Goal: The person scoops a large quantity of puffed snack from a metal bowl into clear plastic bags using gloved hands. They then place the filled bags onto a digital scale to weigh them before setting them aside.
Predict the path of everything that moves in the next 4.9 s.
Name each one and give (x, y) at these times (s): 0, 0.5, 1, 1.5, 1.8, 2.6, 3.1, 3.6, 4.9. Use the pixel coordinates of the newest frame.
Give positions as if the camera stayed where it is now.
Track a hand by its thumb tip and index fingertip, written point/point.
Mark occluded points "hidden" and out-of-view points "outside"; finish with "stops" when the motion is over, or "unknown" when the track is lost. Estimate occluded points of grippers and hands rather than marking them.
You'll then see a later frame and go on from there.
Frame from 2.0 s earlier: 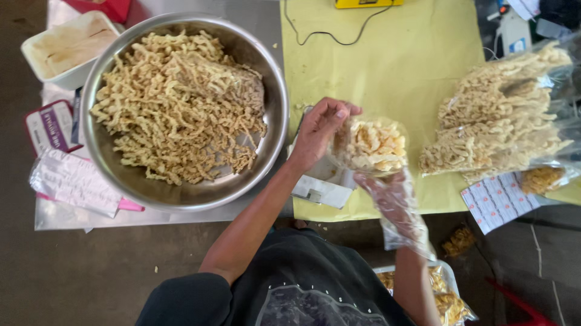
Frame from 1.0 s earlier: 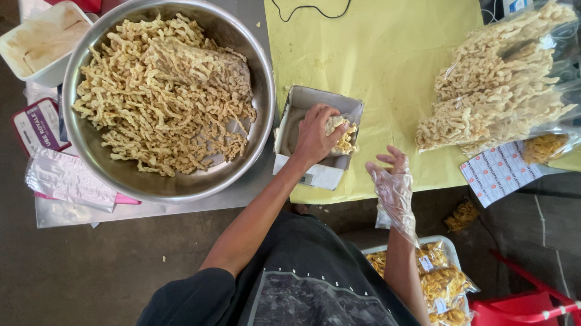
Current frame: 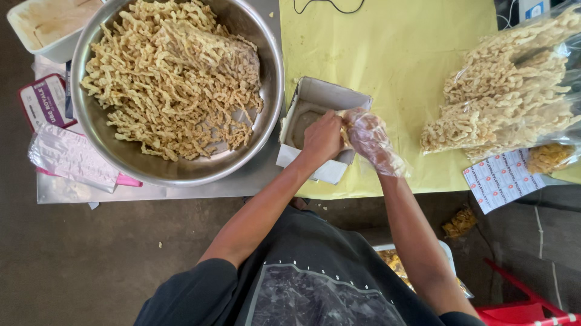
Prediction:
clear plastic bag of puffed snack: (344, 134) (338, 138) (339, 139) (338, 136) (344, 139) (323, 138) (330, 135) stops
left hand: (341, 134)/(341, 126) (330, 145)/(341, 121) (335, 151)/(346, 126) (336, 151)/(349, 127) (335, 146)/(346, 120) (252, 164)/(248, 149) (230, 175)/(225, 162) (247, 168)/(245, 156) (234, 163)/(235, 153)
right hand: (347, 125)/(345, 117) (336, 149)/(340, 135) (344, 147)/(345, 138) (339, 154)/(344, 133) (349, 151)/(349, 144) (320, 126)/(324, 103) (356, 139)/(356, 133) (360, 145)/(357, 132) (350, 146)/(350, 140)

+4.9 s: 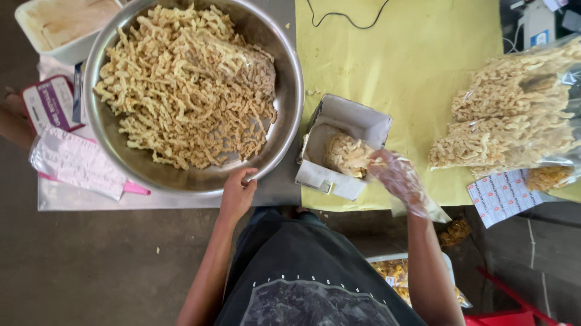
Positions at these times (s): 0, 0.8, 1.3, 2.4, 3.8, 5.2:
clear plastic bag of puffed snack: (349, 155) (352, 147) (524, 91) (465, 112) stops
clear plastic bag of puffed snack: (232, 62) (232, 62) (232, 62) (232, 62) (337, 83) (333, 148)
left hand: (255, 179)/(256, 169) (363, 160)/(373, 145) (532, 88)/(543, 57) (334, 59)/(330, 51) (312, 15)/(333, 25) (352, 163)/(353, 154)
right hand: (372, 167)/(373, 161) (429, 190)/(442, 180) (459, 226)/(458, 219) (405, 222)/(408, 218) (342, 170)/(376, 138) (355, 172)/(361, 170)

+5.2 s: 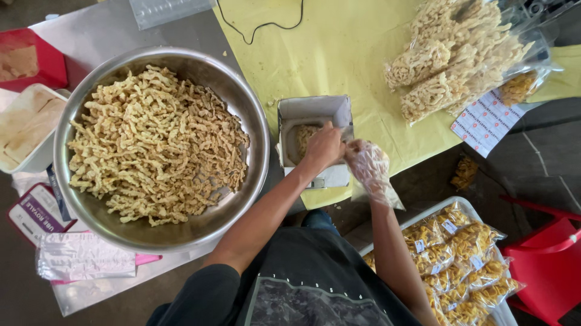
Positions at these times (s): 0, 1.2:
left hand: (340, 146)/(337, 139) (306, 146)/(296, 143)
right hand: (346, 154)/(350, 149) (374, 161)/(379, 158)

